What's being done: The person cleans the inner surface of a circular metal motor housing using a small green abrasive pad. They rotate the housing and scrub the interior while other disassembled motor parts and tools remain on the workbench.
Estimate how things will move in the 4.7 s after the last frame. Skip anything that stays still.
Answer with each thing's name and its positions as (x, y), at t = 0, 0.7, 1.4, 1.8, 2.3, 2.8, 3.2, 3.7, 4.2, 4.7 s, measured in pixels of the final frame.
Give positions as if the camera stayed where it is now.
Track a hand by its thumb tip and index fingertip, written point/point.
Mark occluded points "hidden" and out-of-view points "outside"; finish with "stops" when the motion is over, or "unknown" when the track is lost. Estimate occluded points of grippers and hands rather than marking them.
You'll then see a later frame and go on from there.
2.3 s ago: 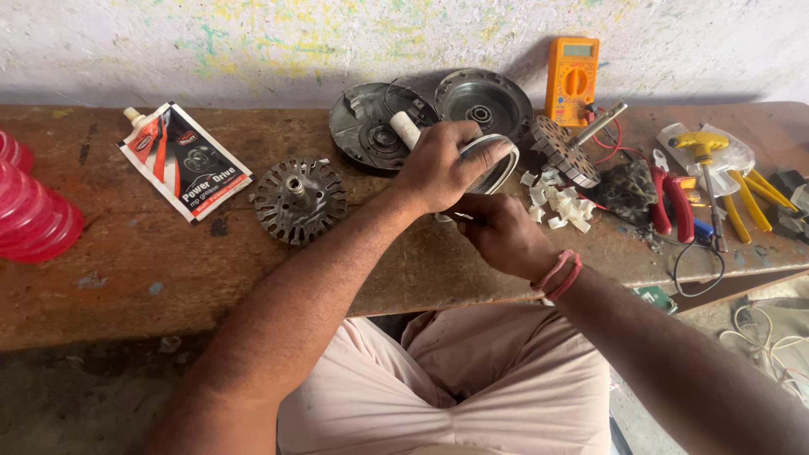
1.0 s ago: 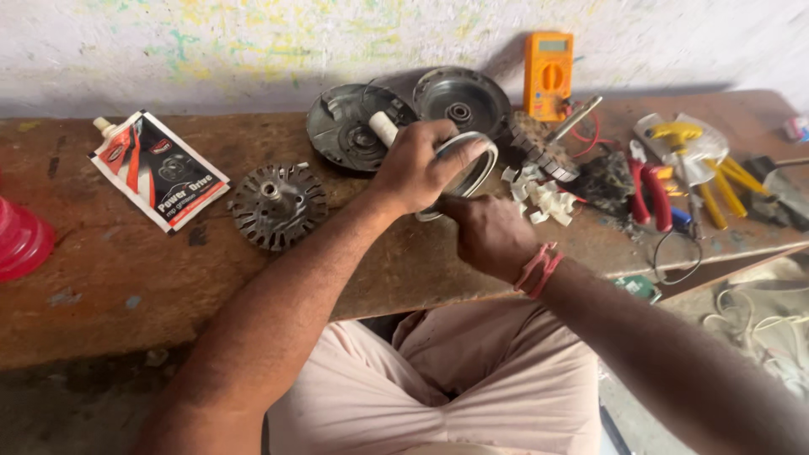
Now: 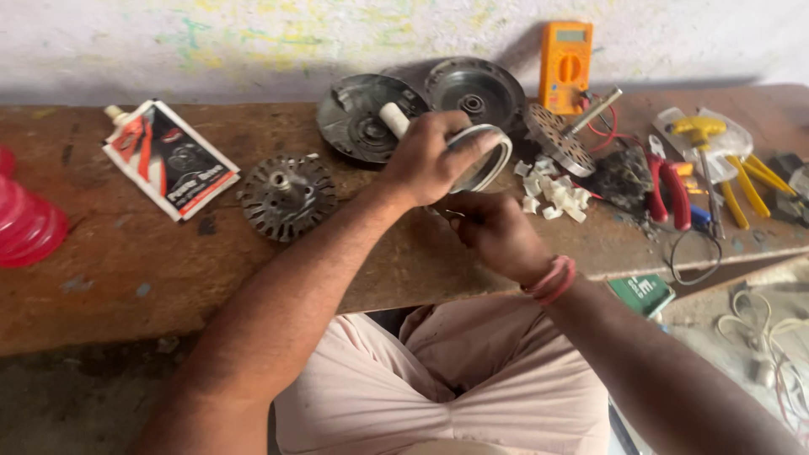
circular metal motor housing ring: (470, 167) (460, 172) (465, 164) (466, 164) (465, 164) (466, 170) (475, 171) (473, 170) (490, 161) (474, 164)
small green abrasive pad: (446, 212) (441, 215) (450, 198) (444, 205) (453, 194) (459, 192) stops
left hand: (489, 141)/(480, 157) (486, 141)/(479, 152) (486, 134)/(471, 152) (486, 136)/(480, 149) (486, 137)/(471, 153) (491, 139)/(482, 154) (495, 142)/(476, 160) (490, 142)/(479, 156) (487, 176)/(476, 178) (478, 126)/(461, 159)
right hand: (459, 221)/(439, 205) (453, 216)/(429, 197) (466, 214)/(443, 195) (472, 217)/(435, 198) (476, 214)/(445, 192) (476, 213)/(459, 202) (479, 219)/(456, 196) (484, 214)/(459, 198) (476, 213)/(466, 197) (477, 213)/(464, 193)

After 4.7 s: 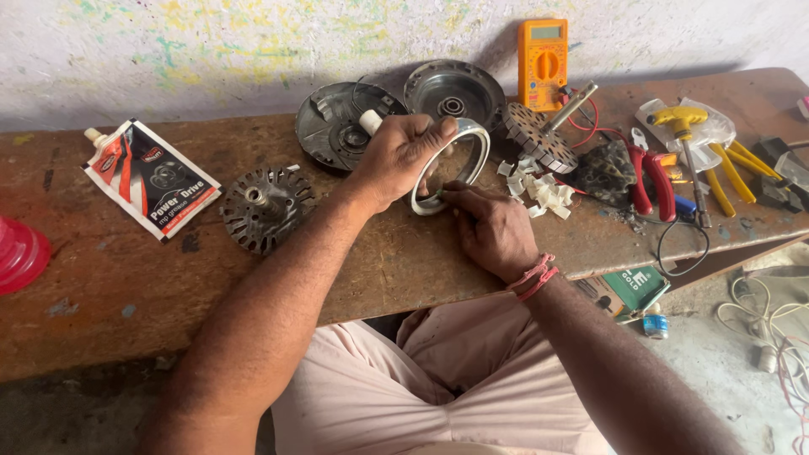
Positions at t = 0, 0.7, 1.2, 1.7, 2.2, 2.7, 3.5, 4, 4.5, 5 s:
small green abrasive pad: (445, 196) (460, 184) (433, 209) (448, 198) (455, 184) (478, 186) (467, 203) (447, 186) (441, 190) (437, 192)
right hand: (459, 214)/(444, 194) (474, 213)/(455, 186) (456, 216)/(429, 202) (467, 215)/(444, 196) (473, 205)/(446, 189) (479, 206)/(486, 170) (473, 211)/(480, 203) (454, 214)/(444, 200) (441, 212)/(429, 193) (441, 224)/(435, 205)

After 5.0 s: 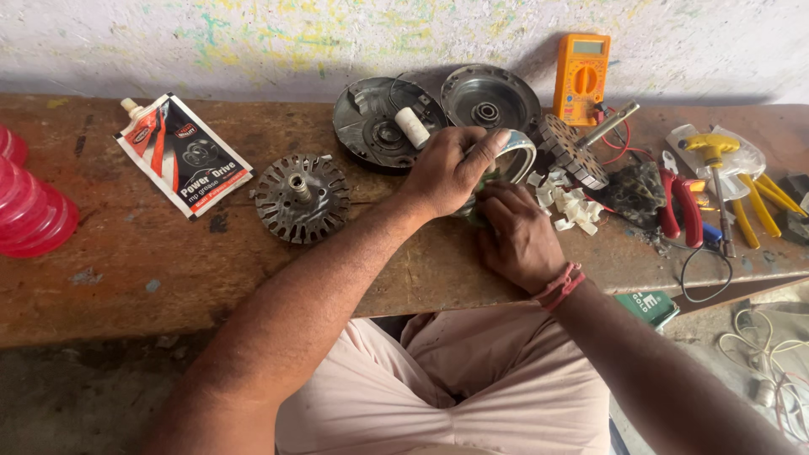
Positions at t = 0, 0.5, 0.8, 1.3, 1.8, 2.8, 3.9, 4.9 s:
small green abrasive pad: (480, 196) (489, 203) (495, 176) (466, 215) (468, 219) (495, 194) (475, 218) (471, 214)
right hand: (480, 229)/(477, 209) (474, 220)/(490, 199) (510, 219)/(496, 189) (471, 225)/(458, 211) (458, 235)/(452, 205) (512, 227)/(491, 202) (476, 227)/(463, 209) (488, 218)/(463, 199)

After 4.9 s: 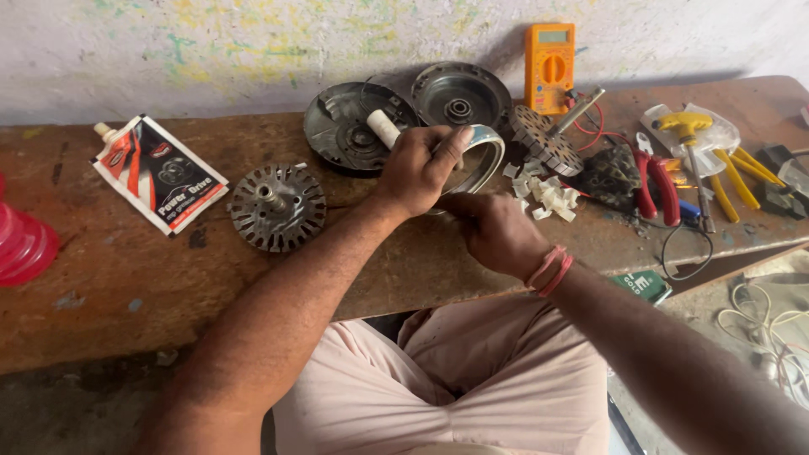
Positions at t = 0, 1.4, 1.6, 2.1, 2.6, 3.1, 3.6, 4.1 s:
small green abrasive pad: (445, 211) (472, 187) (452, 212) (445, 212) (443, 213) (469, 191) stops
right hand: (462, 213)/(436, 198) (490, 214)/(466, 196) (460, 221)/(439, 202) (452, 228)/(438, 210) (458, 220)/(441, 205) (496, 217)/(463, 198) (493, 217)/(464, 200) (493, 209)/(469, 192)

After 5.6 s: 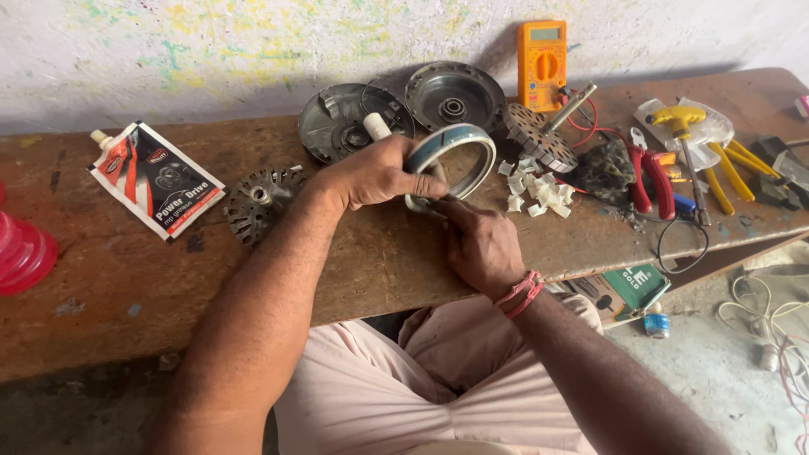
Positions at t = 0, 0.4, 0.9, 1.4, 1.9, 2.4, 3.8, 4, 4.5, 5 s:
circular metal motor housing ring: (450, 168) (443, 172) (450, 169) (449, 167) (446, 166) (447, 167) (440, 191) (434, 206) stops
small green abrasive pad: (432, 205) (430, 205) (463, 201) (435, 209) (433, 206) (434, 206) (500, 162) (502, 163) (483, 172) (473, 180)
left hand: (442, 193)/(438, 190) (474, 144)/(439, 131) (471, 144)/(476, 122) (469, 135)/(475, 121) (469, 138)/(471, 122) (472, 135)/(472, 119) (432, 155)/(426, 157) (419, 174)/(409, 141) (451, 148)/(446, 128) (478, 176)/(467, 174)
right hand: (449, 228)/(432, 203) (446, 227)/(429, 206) (462, 206)/(453, 184) (438, 220)/(427, 210) (433, 224)/(419, 212) (436, 218)/(421, 210) (503, 185)/(516, 159) (502, 181)/(505, 158) (489, 185)/(491, 163) (480, 188)/(486, 183)

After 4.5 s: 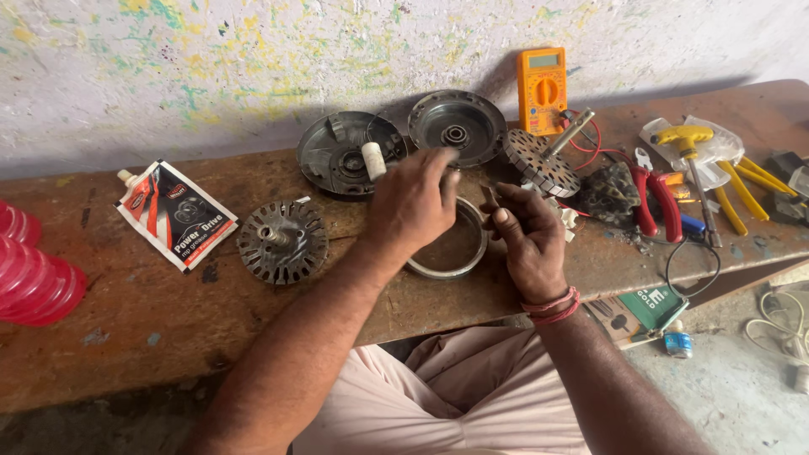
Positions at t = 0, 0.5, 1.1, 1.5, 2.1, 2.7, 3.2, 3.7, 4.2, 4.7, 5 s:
small green abrasive pad: (490, 198) (480, 207) (476, 207) (475, 204) (472, 206) (470, 203) (450, 192) (444, 190) (448, 189) (455, 195) (445, 187)
left hand: (457, 176)/(452, 156) (484, 203)/(473, 201) (488, 211)/(481, 203) (431, 203)/(430, 191) (428, 196)/(428, 184) stops
right hand: (496, 212)/(498, 190) (487, 214)/(494, 209) (481, 221)/(481, 201) (479, 212)/(485, 205) (473, 209)/(482, 207) (473, 200)/(480, 204) (449, 194)/(462, 194) (443, 195)/(452, 191) (446, 191)/(460, 192) (466, 201)/(470, 201) (441, 195)/(441, 185)

